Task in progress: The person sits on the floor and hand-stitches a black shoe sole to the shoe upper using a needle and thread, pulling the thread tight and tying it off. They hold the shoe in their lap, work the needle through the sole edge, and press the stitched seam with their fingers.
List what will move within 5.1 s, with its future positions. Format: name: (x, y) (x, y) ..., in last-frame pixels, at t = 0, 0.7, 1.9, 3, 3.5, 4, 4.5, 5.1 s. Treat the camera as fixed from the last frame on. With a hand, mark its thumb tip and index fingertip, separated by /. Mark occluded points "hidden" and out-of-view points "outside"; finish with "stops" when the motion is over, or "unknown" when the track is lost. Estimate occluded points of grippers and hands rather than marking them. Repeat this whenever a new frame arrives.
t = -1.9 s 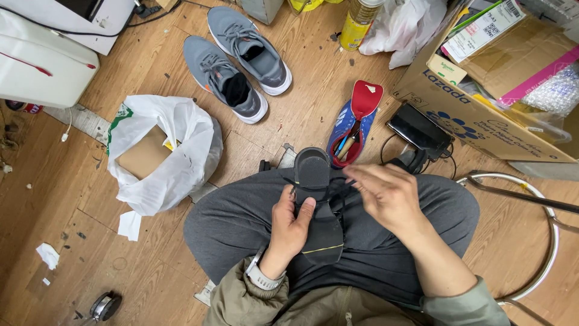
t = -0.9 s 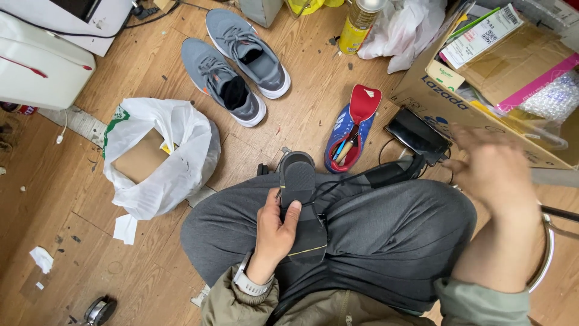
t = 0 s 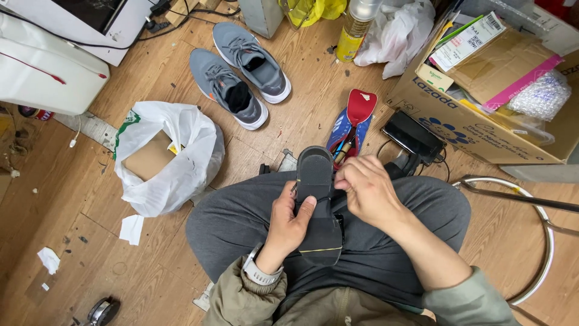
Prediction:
black sandal with rubber-banded sole: (319, 206) (324, 210) (291, 128) (293, 132) (297, 143) (307, 170) (300, 229) (301, 256)
long black cord: (337, 188) (342, 193) (314, 125) (314, 144) (311, 134) (315, 163) (309, 229) (314, 254)
left hand: (313, 195)/(316, 190) (314, 191)/(319, 182) (295, 131)/(288, 111) (308, 142)/(298, 118) (306, 143)/(294, 130) (304, 180)/(318, 145) (301, 234)/(316, 192) (320, 254)/(295, 217)
right hand: (331, 180)/(340, 182) (337, 192)/(338, 187) (329, 139)/(319, 129) (310, 169)/(310, 167) (314, 135)/(305, 131) (315, 165)/(317, 163) (312, 231)/(312, 231) (322, 270)/(316, 259)

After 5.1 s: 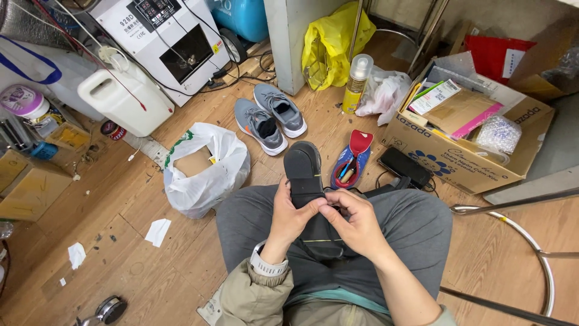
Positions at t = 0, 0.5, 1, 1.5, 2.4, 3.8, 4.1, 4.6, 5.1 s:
black sandal with rubber-banded sole: (309, 197) (311, 203) (291, 188) (268, 192) (266, 186) (262, 188) (272, 192) (274, 189) (282, 196)
long black cord: (318, 194) (311, 195) (294, 187) (309, 180) (270, 197) (310, 177) (309, 172) (312, 172) (273, 195)
left hand: (323, 197)/(307, 174) (284, 201)/(280, 197) (289, 183)/(294, 184) (266, 194)/(267, 196) (275, 201)/(272, 201) (274, 212)/(273, 189) (261, 203)/(260, 194) (271, 198)/(267, 194) (259, 205)/(262, 194)
right hand: (323, 205)/(320, 200) (323, 205)/(315, 203) (300, 196)/(297, 194) (277, 195)/(275, 192) (280, 199)/(276, 184) (280, 203)/(275, 192) (287, 200)/(280, 189) (291, 202)/(282, 190) (305, 209)/(289, 191)

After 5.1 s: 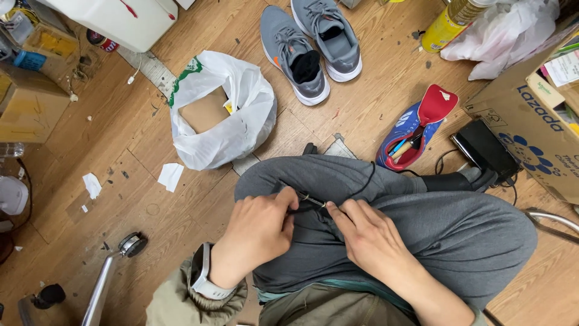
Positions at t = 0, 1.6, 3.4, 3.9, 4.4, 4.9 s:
black sandal with rubber-banded sole: (317, 206) (347, 186) (346, 119) (365, 96) (351, 78) (346, 100)
long black cord: (304, 208) (323, 175) hidden (389, 200) (390, 147) (375, 163)
left hand: (285, 220)/(290, 206) (328, 154)/(326, 152) unknown
right hand: (346, 229)/(328, 203) (375, 221)/(366, 191) (357, 139)/(355, 114) (385, 124)/(386, 108) (397, 99)/(398, 76) (386, 129)/(383, 109)

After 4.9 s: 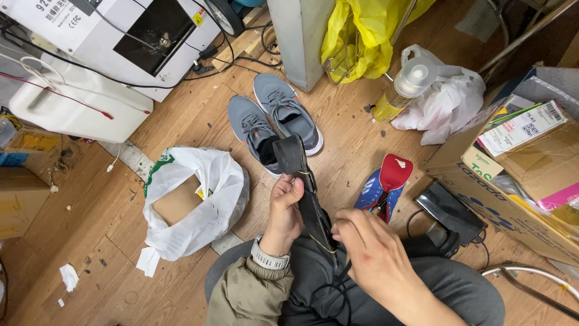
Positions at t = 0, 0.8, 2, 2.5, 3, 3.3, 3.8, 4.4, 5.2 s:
black sandal with rubber-banded sole: (309, 201) (313, 217) (322, 211) (329, 196) (313, 208) (301, 218) (311, 215) (310, 219) (317, 212)
long black cord: (337, 283) (337, 287) (341, 278) (337, 289) (328, 296) (332, 286) stops
left hand: (302, 182)/(303, 176) (306, 192)/(323, 182) (304, 189)/(310, 180) (304, 186)/(315, 187) (298, 189)/(316, 202) (287, 208)/(318, 205) (307, 186)/(319, 204) (305, 207)/(328, 197) (310, 201)/(312, 179)
right hand: (345, 241)/(337, 228) (339, 241)/(331, 235) (346, 203)/(341, 194) (334, 203)/(331, 207) (327, 241)/(320, 223) (320, 223)/(313, 213) (318, 216)/(314, 223) (321, 219)/(319, 215) (322, 229)/(324, 229)

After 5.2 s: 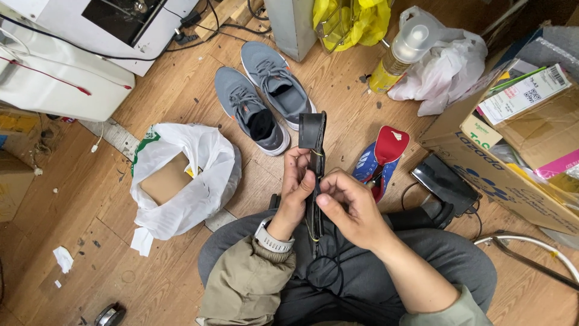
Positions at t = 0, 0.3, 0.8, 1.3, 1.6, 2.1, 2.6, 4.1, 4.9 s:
black sandal with rubber-banded sole: (314, 183) (311, 179) (288, 168) (280, 165) (281, 166) (282, 165) (290, 179) (241, 255) (245, 259)
long black cord: (331, 259) (333, 259) (329, 260) (328, 258) (328, 259) (327, 256) (327, 265) (309, 259) (278, 287)
left hand: (307, 171)/(308, 149) (306, 166)/(287, 143) (279, 154)/(246, 141) (269, 152)/(236, 143) (273, 153)/(240, 142) (271, 152)/(241, 141) (277, 165)/(251, 153) (267, 286)/(267, 298) (276, 295)/(267, 307)
right hand: (319, 199)/(321, 199) (332, 189)/(333, 200) (324, 193)/(324, 208) (324, 192)/(328, 205) (325, 197)/(332, 207) (327, 198)/(332, 208) (326, 208)/(337, 224) (279, 282)/(290, 295) (280, 286)/(284, 284)

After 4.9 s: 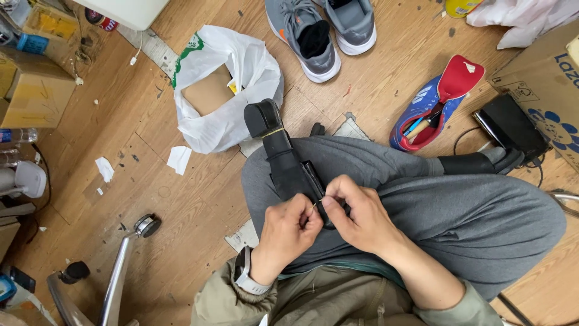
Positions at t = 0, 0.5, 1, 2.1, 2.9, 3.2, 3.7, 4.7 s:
black sandal with rubber-banded sole: (289, 170) (289, 169) (291, 169) (290, 167) (325, 153) (366, 125) (422, 59) (434, 56)
long black cord: (324, 201) (316, 203) (316, 204) (345, 248) (382, 203) (396, 195) (437, 173) (427, 77)
left hand: (316, 211)/(307, 221) (310, 206)/(306, 206) (309, 213)/(310, 203) (318, 213)/(309, 176) (338, 190)/(340, 188) (389, 163)/(363, 150) (429, 76)/(445, 49) (400, 79)/(407, 83)
right hand: (326, 199)/(329, 199) (326, 203)/(313, 200) (326, 204)/(316, 194) (322, 191)/(321, 182) (356, 174)/(340, 149) (397, 142)/(383, 117) (446, 99)/(457, 64) (458, 92)/(473, 56)

